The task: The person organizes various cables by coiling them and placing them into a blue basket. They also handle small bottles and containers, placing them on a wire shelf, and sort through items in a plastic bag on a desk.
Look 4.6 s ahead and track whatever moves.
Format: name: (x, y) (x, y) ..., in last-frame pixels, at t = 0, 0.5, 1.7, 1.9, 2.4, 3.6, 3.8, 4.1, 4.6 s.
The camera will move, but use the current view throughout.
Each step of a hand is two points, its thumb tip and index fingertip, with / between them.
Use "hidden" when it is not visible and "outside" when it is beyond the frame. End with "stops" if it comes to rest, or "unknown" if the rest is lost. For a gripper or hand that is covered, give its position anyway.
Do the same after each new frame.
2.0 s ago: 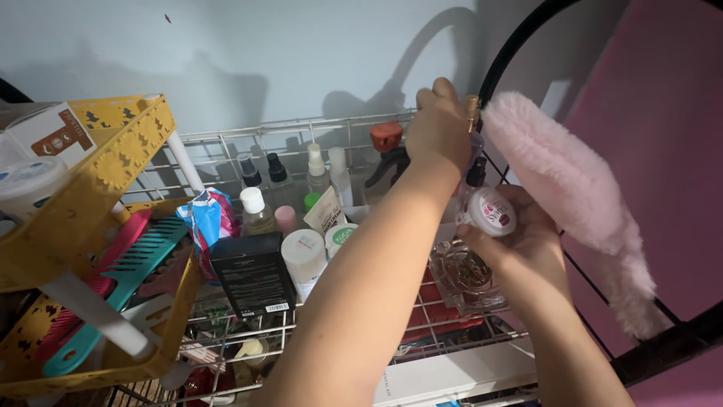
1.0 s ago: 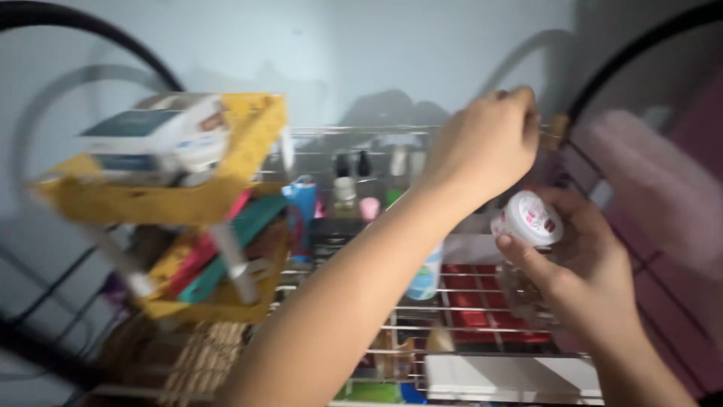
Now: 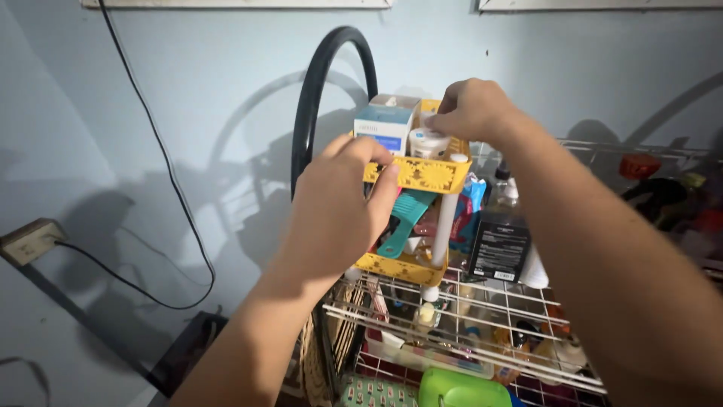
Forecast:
left hand: (390, 169)/(387, 165) (494, 189)/(493, 184) unknown
right hand: (429, 121)/(442, 123) (509, 188)/(520, 158) unknown

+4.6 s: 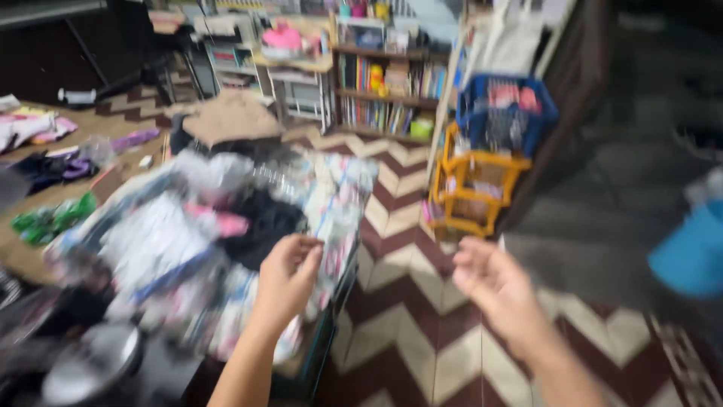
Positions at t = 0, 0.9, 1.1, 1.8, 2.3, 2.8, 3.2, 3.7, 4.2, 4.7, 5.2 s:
white power strip with extension cord: hidden (329, 151) (329, 151) (333, 145) (327, 90) (337, 52) (336, 44) (309, 50) (302, 51) (309, 21) outside
left hand: (318, 251)/(322, 248) (327, 195)/(323, 196) (329, 154)/(327, 155) (342, 175)/(320, 171) (322, 100)/(309, 109) (334, 87)/(331, 77) (317, 57)/(325, 60) (302, 70)/(302, 73) (303, 83)/(296, 90) (316, 59)/(307, 65) (319, 94)/(325, 97)
right hand: (460, 277)/(464, 245) (359, 147)/(351, 139) (350, 153)/(341, 148) (339, 130)/(339, 135) (327, 86)/(324, 92) (319, 24)/(313, 29) (305, 25)/(298, 31) (328, 63)/(316, 57) (319, 52)/(310, 47) (313, 9)/(302, 1) unknown

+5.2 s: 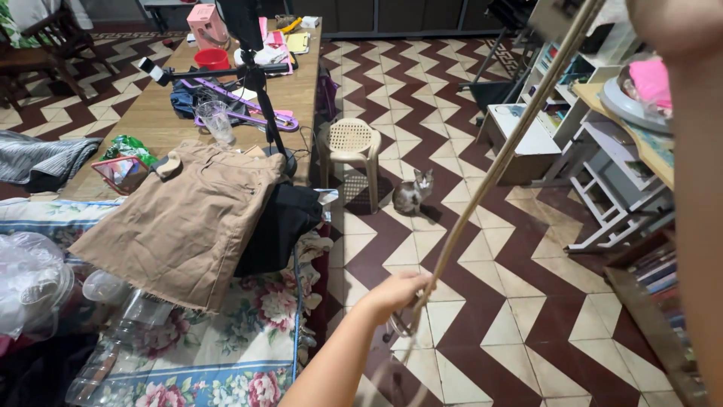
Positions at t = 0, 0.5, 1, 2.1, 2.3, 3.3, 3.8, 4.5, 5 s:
white power strip with extension cord: (548, 57) (567, 107) (539, 152) (507, 236) (517, 234) (396, 228) (414, 236) (424, 206) (442, 160)
left hand: (429, 278)/(433, 291) (432, 314)/(434, 316) (405, 161)/(398, 167) (369, 300)/(357, 293) (367, 278)/(361, 274) (377, 202)/(383, 203) (358, 207)/(365, 208) (427, 206)/(426, 188) (430, 307)/(441, 298)

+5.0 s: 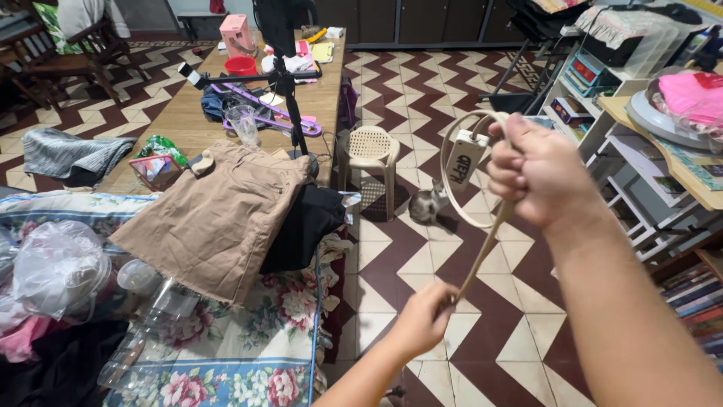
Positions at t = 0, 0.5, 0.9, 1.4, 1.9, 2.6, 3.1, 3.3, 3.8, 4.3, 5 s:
white power strip with extension cord: (464, 162) (470, 168) (498, 204) (560, 192) (522, 226) (611, 197) (627, 239) (561, 229) (484, 235) (523, 223) (464, 220)
left hand: (446, 308)/(458, 300) (403, 298)/(411, 292) (353, 218)/(354, 221) (369, 195)/(348, 209) (360, 139)/(381, 137) (328, 185)/(342, 175) (353, 193)/(357, 220) (376, 185)/(383, 186) (491, 255)/(485, 242) (387, 258)/(360, 233) (472, 294)/(482, 301)
right hand: (511, 118)/(493, 135) (613, 31)/(573, 62) (561, 142)/(535, 159) (625, 140)/(602, 152) (596, 167)/(571, 178) (718, 135)/(688, 151) (682, 170)/(659, 177) (645, 183)/(613, 194) (509, 209)/(496, 218) (557, 195)/(543, 207) (525, 170)/(511, 193)

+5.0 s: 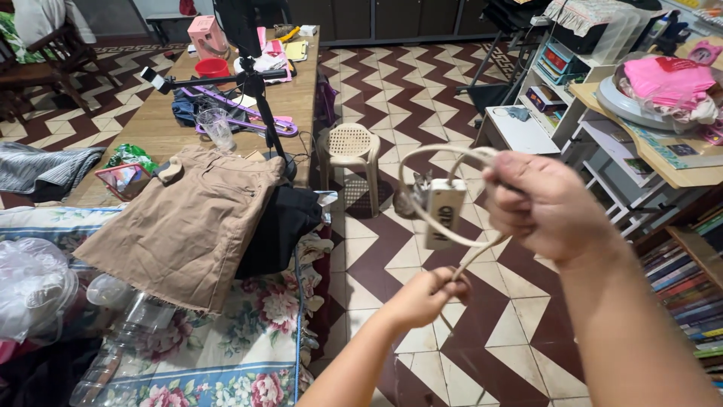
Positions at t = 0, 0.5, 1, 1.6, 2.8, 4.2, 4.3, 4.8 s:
white power strip with extension cord: (445, 213) (489, 220) (457, 229) (433, 248) (443, 218) (472, 219) (466, 226) (450, 237)
left hand: (458, 286)/(468, 292) (370, 305)/(382, 309) (372, 245)/(367, 242) (427, 212)/(428, 228) (459, 248)/(462, 255) (400, 210)/(380, 212) (419, 213)/(417, 205) (370, 168)/(384, 156)
right hand: (499, 160)/(487, 183) (569, 186)/(556, 213) (480, 228)/(475, 249) (438, 222)/(427, 221) (450, 182)/(441, 202) (506, 162)/(505, 186) (507, 154)/(497, 186) (494, 176)/(493, 198)

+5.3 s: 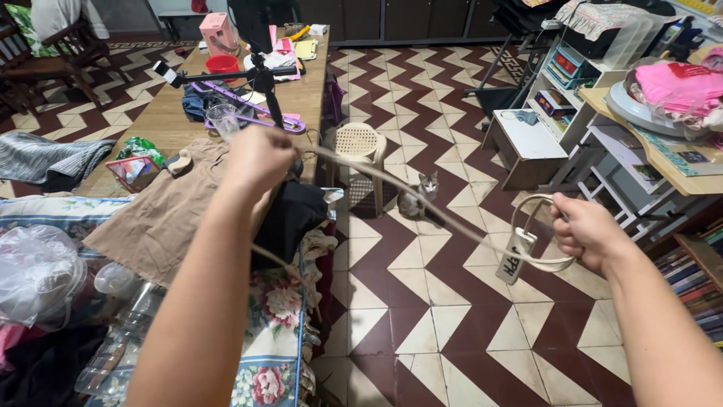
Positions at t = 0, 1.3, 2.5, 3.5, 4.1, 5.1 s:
white power strip with extension cord: (517, 253) (468, 223) (445, 215) (437, 255) (435, 217) (461, 253)
left hand: (299, 161)/(303, 158) (501, 261)/(495, 264) (401, 318)/(405, 317) (433, 227)/(435, 226) (462, 317)/(470, 311) (407, 239)/(400, 199)
right hand: (556, 194)/(552, 214) (496, 174)/(482, 195) (525, 132)/(519, 173) (448, 209)/(436, 232) (459, 178)/(464, 202) (459, 242)/(459, 244)

